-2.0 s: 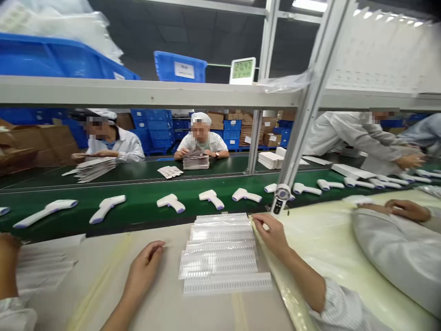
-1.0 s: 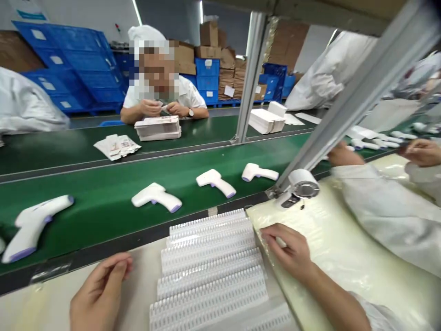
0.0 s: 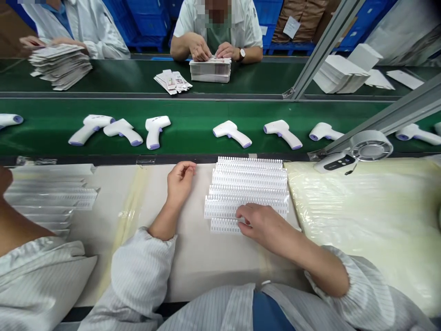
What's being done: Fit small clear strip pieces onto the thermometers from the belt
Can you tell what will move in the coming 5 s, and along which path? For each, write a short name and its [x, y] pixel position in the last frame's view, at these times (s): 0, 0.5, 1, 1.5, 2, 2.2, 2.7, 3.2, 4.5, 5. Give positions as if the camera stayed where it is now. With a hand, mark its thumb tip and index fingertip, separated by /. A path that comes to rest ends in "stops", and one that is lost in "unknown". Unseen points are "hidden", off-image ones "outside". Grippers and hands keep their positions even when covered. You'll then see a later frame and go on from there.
white and purple thermometer: [156, 129] [165, 119] [223, 168] [295, 201] [287, 204] [286, 205] [245, 143] [256, 120] stops
white and purple thermometer: [90, 128] [90, 128] [90, 128] [90, 128] [90, 128] [90, 128] [90, 128] [165, 127] [278, 214] [285, 208]
small clear strip piece: hidden [244, 230] [282, 166] [264, 174] [259, 178] [259, 178] hidden hidden hidden hidden
left hand: [191, 166]/[194, 165] [180, 135]/[182, 125] [221, 145]/[219, 126] [263, 187]/[258, 161] [257, 176]/[256, 162] [255, 173]/[256, 165] [218, 137]/[216, 113] [184, 114]/[178, 109] [250, 186]/[248, 164] [249, 174]/[249, 165]
right hand: [243, 221]/[239, 224] [246, 229]/[246, 238] [286, 165]/[284, 176] [267, 172]/[267, 180] [264, 172]/[266, 178] [263, 172]/[269, 176] [255, 155]/[245, 142] [248, 152]/[244, 147] [253, 177]/[256, 182] [253, 176]/[256, 180]

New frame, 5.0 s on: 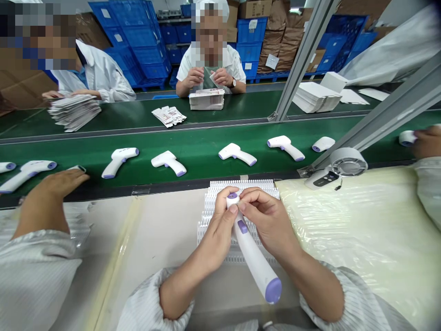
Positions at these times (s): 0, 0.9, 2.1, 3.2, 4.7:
white and purple thermometer: [249, 245] [215, 152] [393, 145] stops
white and purple thermometer: [118, 161] [131, 161] [205, 224] [248, 251] [276, 147]
white and purple thermometer: [26, 175] [26, 175] [26, 175] [26, 175] [140, 167]
small clear strip piece: hidden hidden [228, 261] [234, 211] hidden
left hand: [235, 202]/[237, 191] [163, 152]/[156, 140] [211, 192]/[204, 177] [230, 205]/[235, 191] [151, 151]/[141, 138]
right hand: [238, 205]/[240, 208] [226, 167]/[218, 158] [233, 256]/[237, 258] [236, 208]/[238, 212] [233, 247]/[229, 252]

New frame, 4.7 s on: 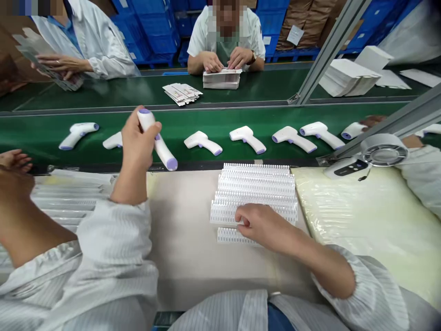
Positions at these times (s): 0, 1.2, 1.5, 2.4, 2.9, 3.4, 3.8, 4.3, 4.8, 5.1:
white and purple thermometer: [156, 139] [281, 225] [285, 224] [218, 134] [239, 137] stops
white and purple thermometer: [77, 134] [77, 134] [77, 134] [77, 134] [140, 118] [159, 142] [228, 200] hidden hidden hidden
small clear strip piece: [239, 223] [264, 187] [261, 188] hidden hidden hidden hidden hidden hidden hidden
small clear strip piece: hidden hidden hidden hidden hidden [239, 234] [242, 238] [261, 188] [261, 190] [258, 190]
left hand: [166, 124]/[155, 110] [260, 190]/[257, 169] [260, 181]/[259, 170] [197, 148]/[190, 132] [146, 103]/[149, 112] [165, 126]/[149, 108] [225, 166]/[216, 148] [261, 198]/[255, 172] [258, 194]/[255, 171] [258, 188]/[255, 171]
right hand: [244, 224]/[241, 228] [264, 185]/[267, 189] [263, 184]/[268, 189] [228, 154]/[220, 142] [261, 184]/[256, 186] [241, 235]/[238, 240] [247, 240]/[247, 246] [264, 188]/[269, 195] [260, 187]/[264, 192] [260, 187]/[264, 192]

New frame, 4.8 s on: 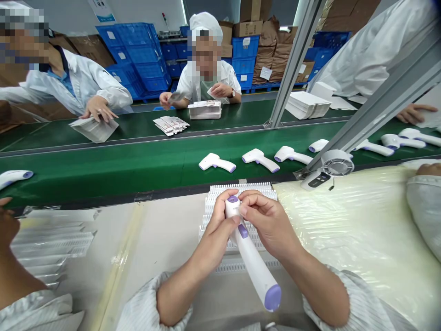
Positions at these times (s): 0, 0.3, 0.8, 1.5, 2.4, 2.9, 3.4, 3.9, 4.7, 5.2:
white and purple thermometer: [249, 249] [250, 248] [253, 246] [188, 165] [263, 167] stops
left hand: [238, 215]/[236, 193] [236, 209]/[236, 193] [234, 205]/[236, 197] [168, 177]/[160, 166] [172, 176]/[168, 172] [182, 176]/[178, 170] [181, 177]/[179, 171] unknown
right hand: [237, 209]/[241, 213] [238, 208]/[242, 213] [237, 206]/[243, 210] [202, 177]/[198, 169] [341, 185]/[333, 185] [327, 183]/[338, 173] [316, 179]/[328, 170] [318, 179]/[336, 169] [276, 219]/[271, 217] [232, 259]/[227, 265]

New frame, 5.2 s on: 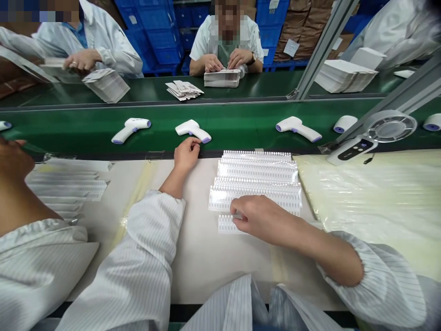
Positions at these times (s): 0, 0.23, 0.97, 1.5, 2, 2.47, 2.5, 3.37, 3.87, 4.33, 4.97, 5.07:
white and purple thermometer: [131, 130] [131, 130] [192, 124] [353, 111] [338, 137] [336, 143] [338, 143] [383, 67] [291, 94] [268, 101] stops
small clear strip piece: [234, 217] [233, 220] [256, 172] [280, 140] [270, 150] [268, 153] [269, 153] hidden hidden hidden hidden hidden
right hand: [240, 218]/[236, 222] [240, 220]/[237, 225] [257, 174]/[259, 176] [282, 137]/[282, 147] [271, 147]/[275, 153] [271, 146]/[275, 153] [271, 146]/[275, 153] [267, 141]/[251, 131] unknown

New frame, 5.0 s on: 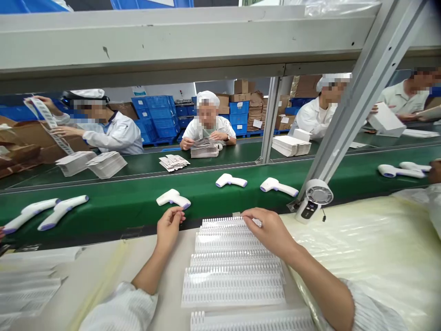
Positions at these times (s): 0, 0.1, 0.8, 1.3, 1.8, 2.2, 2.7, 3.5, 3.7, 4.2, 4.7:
white and purple thermometer: [63, 211] [63, 211] [63, 211] [63, 211] [63, 211] [63, 211] [123, 199] hidden hidden [221, 288] [229, 283]
small clear strip piece: hidden hidden [209, 312] [204, 316] [205, 327] [211, 304] [213, 278] [265, 180] [256, 187] [232, 234] [232, 239]
left hand: [183, 209]/[182, 209] [183, 209]/[182, 209] [190, 208]/[190, 212] [188, 208]/[188, 212] [188, 211]/[188, 212] [179, 208]/[178, 207] [133, 202]/[125, 200] [241, 254]/[238, 211] [239, 249]/[237, 220] [234, 240]/[233, 220] [229, 235]/[234, 220]
right hand: [245, 217]/[238, 221] [249, 212]/[242, 215] [215, 314]/[212, 324] [214, 313]/[212, 327] [215, 326]/outside [216, 301]/[206, 320] [220, 282]/[204, 287] [235, 245]/[258, 187] [248, 222]/[256, 194] [233, 233]/[236, 239] [232, 237]/[236, 240]

